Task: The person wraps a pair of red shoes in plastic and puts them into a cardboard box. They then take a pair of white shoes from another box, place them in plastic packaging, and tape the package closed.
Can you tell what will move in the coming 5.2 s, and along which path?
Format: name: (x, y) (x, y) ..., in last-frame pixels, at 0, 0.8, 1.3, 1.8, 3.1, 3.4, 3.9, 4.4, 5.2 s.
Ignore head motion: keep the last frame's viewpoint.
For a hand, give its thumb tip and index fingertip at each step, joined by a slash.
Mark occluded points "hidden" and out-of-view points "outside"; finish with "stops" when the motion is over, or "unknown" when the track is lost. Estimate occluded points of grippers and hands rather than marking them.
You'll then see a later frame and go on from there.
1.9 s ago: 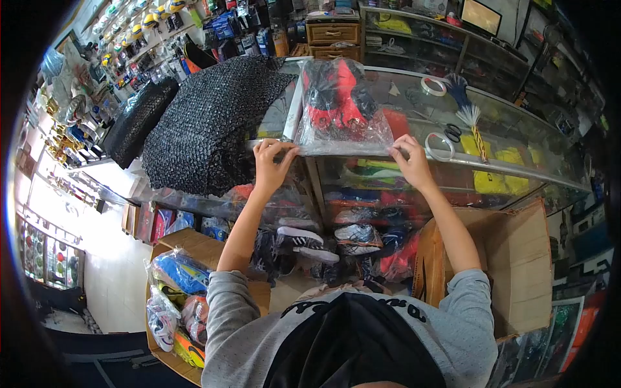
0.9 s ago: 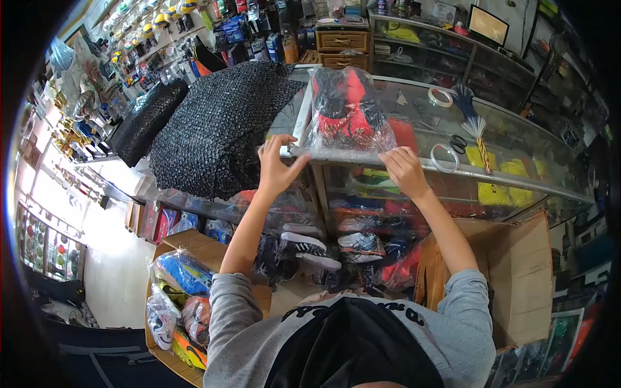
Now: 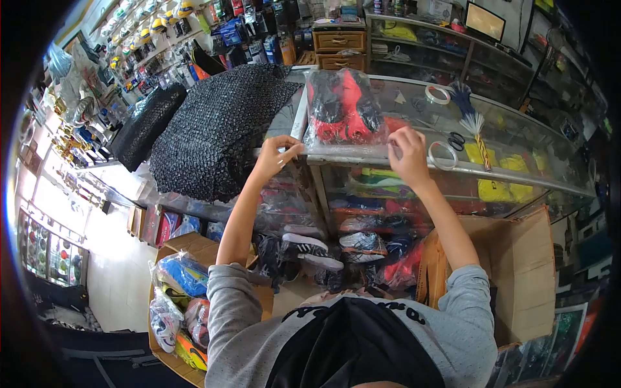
left hand: (301, 146)/(299, 149) (307, 150)/(309, 144) (305, 140)/(304, 142) (315, 152)/(312, 137) (319, 148)/(316, 143) (318, 142)/(313, 140) (319, 140)/(311, 140) (323, 143)/(313, 128) (323, 139)/(329, 107)
right hand: (390, 146)/(393, 140) (387, 151)/(383, 144) (382, 149)/(381, 139) (352, 151)/(345, 142) (382, 136)/(384, 142) (385, 141)/(387, 143) (377, 140)/(376, 117) (331, 143)/(327, 104) (322, 143)/(321, 128)

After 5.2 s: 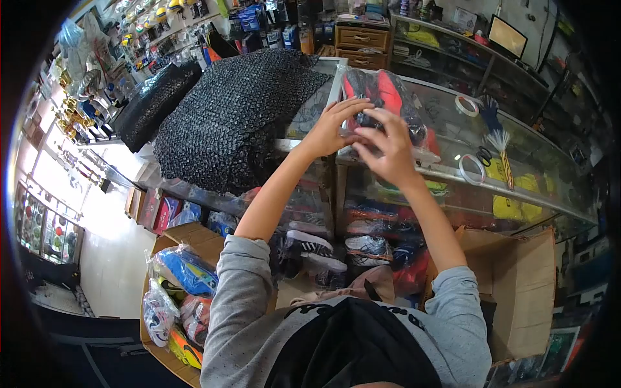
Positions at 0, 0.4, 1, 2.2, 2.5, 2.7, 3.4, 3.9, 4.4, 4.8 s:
left hand: (359, 138)/(372, 105) (354, 137)/(370, 107) (360, 138)/(373, 104) (363, 138)/(372, 105) (366, 140)/(373, 105) (366, 140)/(370, 104) (365, 134)/(370, 103) (394, 151)/(395, 144) (397, 145)/(400, 131) (400, 144)/(418, 120)
right hand: (362, 143)/(363, 126) (340, 150)/(343, 145) (372, 147)/(377, 142) (370, 135)/(378, 110) (373, 132)/(379, 111) (373, 132)/(376, 113) (409, 155)/(414, 143) (420, 156)/(429, 140) (423, 142)/(437, 127) (428, 141)/(438, 130)

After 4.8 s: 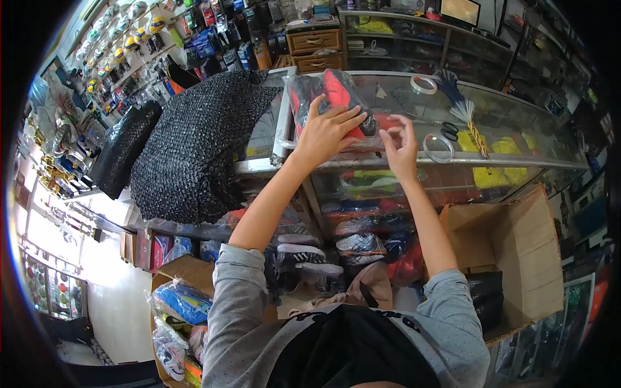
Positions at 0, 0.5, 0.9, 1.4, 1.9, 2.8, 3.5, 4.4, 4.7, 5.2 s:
red shoes in clear plastic bag: (329, 107) (327, 108) (326, 108) (328, 105) (328, 104) (343, 102) (334, 103) (329, 107) (333, 111) (334, 111)
blue and white duster with yellow handle: (462, 109) (462, 109) (462, 109) (462, 109) (462, 109) (462, 109) (408, 71) (303, 103) (312, 73) (383, 100)
left hand: (353, 141)/(365, 113) (354, 140)/(365, 114) (354, 141)/(364, 113) (352, 139)/(360, 112) (353, 141)/(362, 115) (434, 156)/(442, 137) (377, 142)/(381, 119) (314, 139)/(312, 117) stops
right hand: (382, 131)/(389, 118) (366, 144)/(371, 138) (369, 139)/(372, 130) (358, 139)/(360, 108) (357, 132)/(362, 110) (452, 132)/(456, 118) (431, 103)/(425, 107) (340, 90)/(343, 85) (354, 75)/(358, 70) (415, 121)/(419, 118)

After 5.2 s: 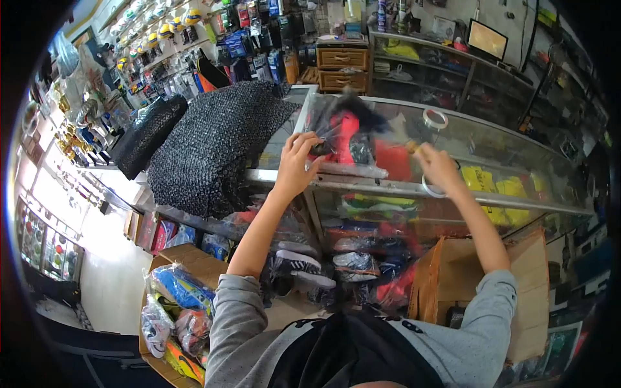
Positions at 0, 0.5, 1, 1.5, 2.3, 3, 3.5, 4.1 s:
blue and white duster with yellow handle: (390, 131) (370, 156) (411, 130) (399, 120) (409, 114) (389, 109) (333, 124) (387, 123)
left hand: (321, 159)/(319, 142) (318, 157)/(313, 139) (354, 169)/(368, 138) (343, 177)/(331, 139) (299, 130)/(314, 130) (314, 155)/(301, 131) stops
right hand: (416, 155)/(421, 153) (406, 181)/(411, 173) (425, 169)/(428, 169) (415, 152)/(417, 150) (429, 152)/(427, 153) (405, 119)/(410, 118) (374, 133)/(373, 126) (417, 155)/(417, 146)

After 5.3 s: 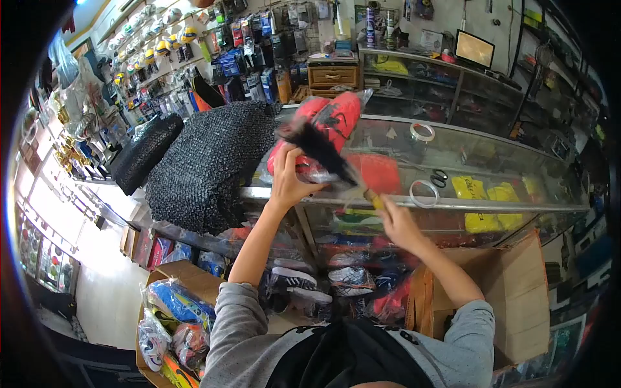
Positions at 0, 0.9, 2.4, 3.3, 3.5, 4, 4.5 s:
red shoes in clear plastic bag: (315, 135) (323, 150) (325, 151) (329, 159) (341, 159) (393, 182) (432, 246)
blue and white duster with yellow handle: (347, 175) (353, 124) (410, 136) stops
left hand: (321, 180)/(303, 151) (331, 178)/(323, 148) (322, 168)/(316, 152) (292, 155)/(294, 163) (304, 162)/(307, 163) (373, 193)/(372, 188) (405, 243)/(407, 239)
right hand: (381, 208)/(382, 192) (384, 148)/(384, 142) (426, 165)/(429, 152) (344, 157)/(345, 165) (358, 154)/(354, 160) (416, 210)/(418, 187) (436, 279)/(451, 263)

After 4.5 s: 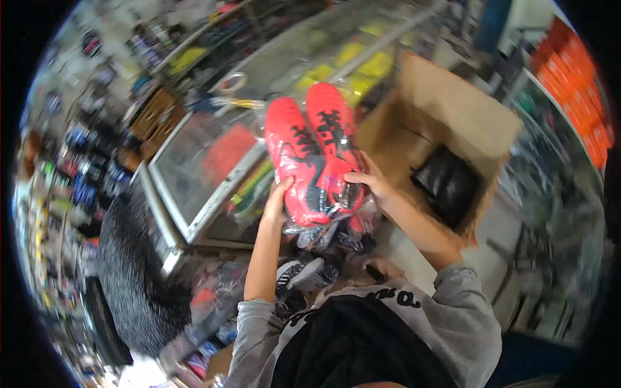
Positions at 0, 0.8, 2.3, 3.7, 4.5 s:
red shoes in clear plastic bag: (315, 155) (430, 161) (416, 148) stops
left hand: (291, 177)/(295, 170) (415, 152)/(414, 160) (409, 147)/(402, 145) (404, 143)/(401, 152) (406, 142)/(400, 147)
right hand: (344, 176)/(346, 149) (445, 173)/(444, 171) (411, 155)/(426, 159) (416, 152)/(424, 159) (417, 151)/(425, 158)

